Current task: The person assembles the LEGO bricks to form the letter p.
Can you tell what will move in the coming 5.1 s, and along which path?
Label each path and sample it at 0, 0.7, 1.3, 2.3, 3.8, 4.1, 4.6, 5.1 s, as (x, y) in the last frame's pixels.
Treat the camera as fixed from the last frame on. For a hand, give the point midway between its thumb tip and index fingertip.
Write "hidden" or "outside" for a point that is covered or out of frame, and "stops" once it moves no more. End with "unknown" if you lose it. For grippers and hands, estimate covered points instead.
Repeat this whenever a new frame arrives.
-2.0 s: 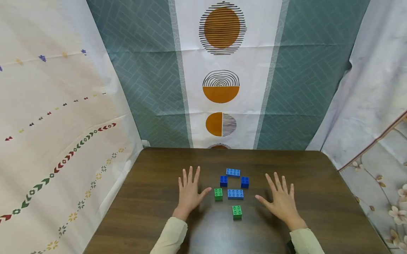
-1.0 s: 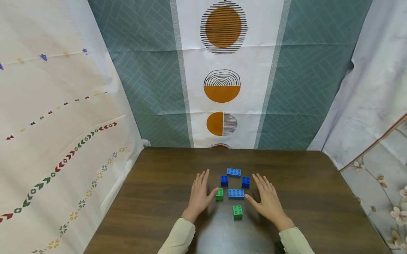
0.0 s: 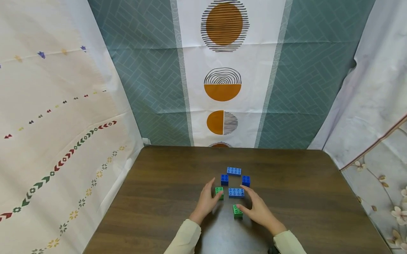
green square LEGO brick: (219, 193) (219, 193) (220, 193) (219, 193) (231, 197) (233, 198) (236, 198) (237, 199)
left hand: (217, 185) (217, 190) (216, 192) (216, 193) (228, 198) (230, 199) (233, 199) (235, 199)
right hand: (237, 196) (235, 206) (236, 211) (237, 205) stops

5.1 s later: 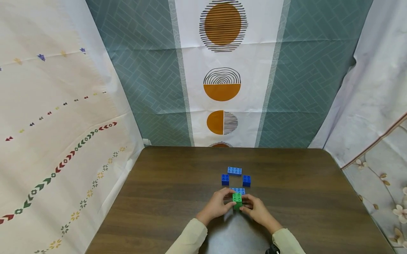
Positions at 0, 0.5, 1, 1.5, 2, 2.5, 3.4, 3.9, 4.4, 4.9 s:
light blue long LEGO brick: (238, 190) (238, 190) (238, 190) (238, 190) (238, 190) (237, 191) (240, 190) (245, 190) (249, 189) (249, 188)
right hand: (238, 203) (238, 204) (238, 204) (239, 204) (244, 193) (239, 191) (240, 192) (245, 190) (249, 190) (249, 189)

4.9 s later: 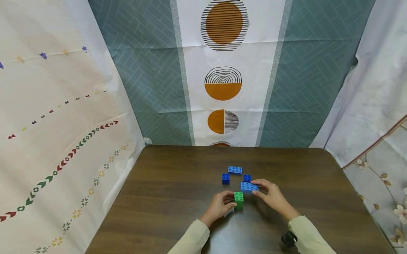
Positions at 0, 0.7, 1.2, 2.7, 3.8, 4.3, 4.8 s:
light blue long LEGO brick: (249, 187) (245, 193) stops
right hand: (249, 188) (246, 193) (243, 194) (239, 195) stops

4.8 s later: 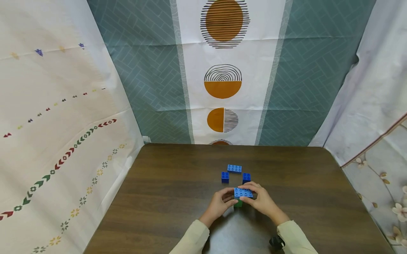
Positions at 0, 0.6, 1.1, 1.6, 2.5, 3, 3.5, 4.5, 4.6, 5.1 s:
dark blue square LEGO brick: (225, 177) (225, 177) (225, 177) (225, 177) (225, 177) (225, 177) (226, 177) (233, 172) (234, 172) (237, 172)
right hand: (237, 193) (239, 186) (238, 176) (232, 171) (224, 175) (223, 177) (224, 175) (232, 170) (232, 170) (236, 170)

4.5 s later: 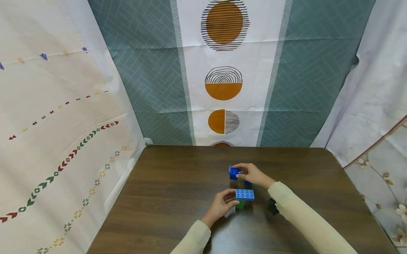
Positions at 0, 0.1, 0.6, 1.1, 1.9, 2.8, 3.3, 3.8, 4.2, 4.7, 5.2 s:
dark blue square LEGO brick: (234, 174) (235, 173) (239, 173) (240, 178) (242, 188) (241, 190) stops
right hand: (233, 172) (234, 171) (237, 171) (238, 175) (241, 186) (239, 189) stops

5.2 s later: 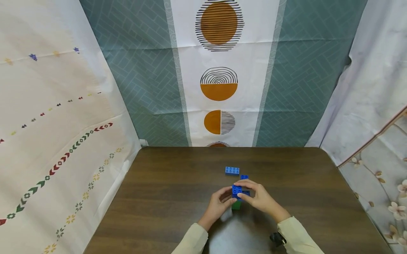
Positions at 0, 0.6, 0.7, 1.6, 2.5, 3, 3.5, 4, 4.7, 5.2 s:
dark blue square LEGO brick: (244, 177) (244, 177) (244, 177) (244, 177) (245, 180) (246, 179) (249, 181) (251, 184) (252, 191) (251, 191)
right hand: (234, 190) (238, 185) (239, 183) (245, 175) (242, 179) (245, 178) (247, 179) (250, 183) (251, 189) (249, 190)

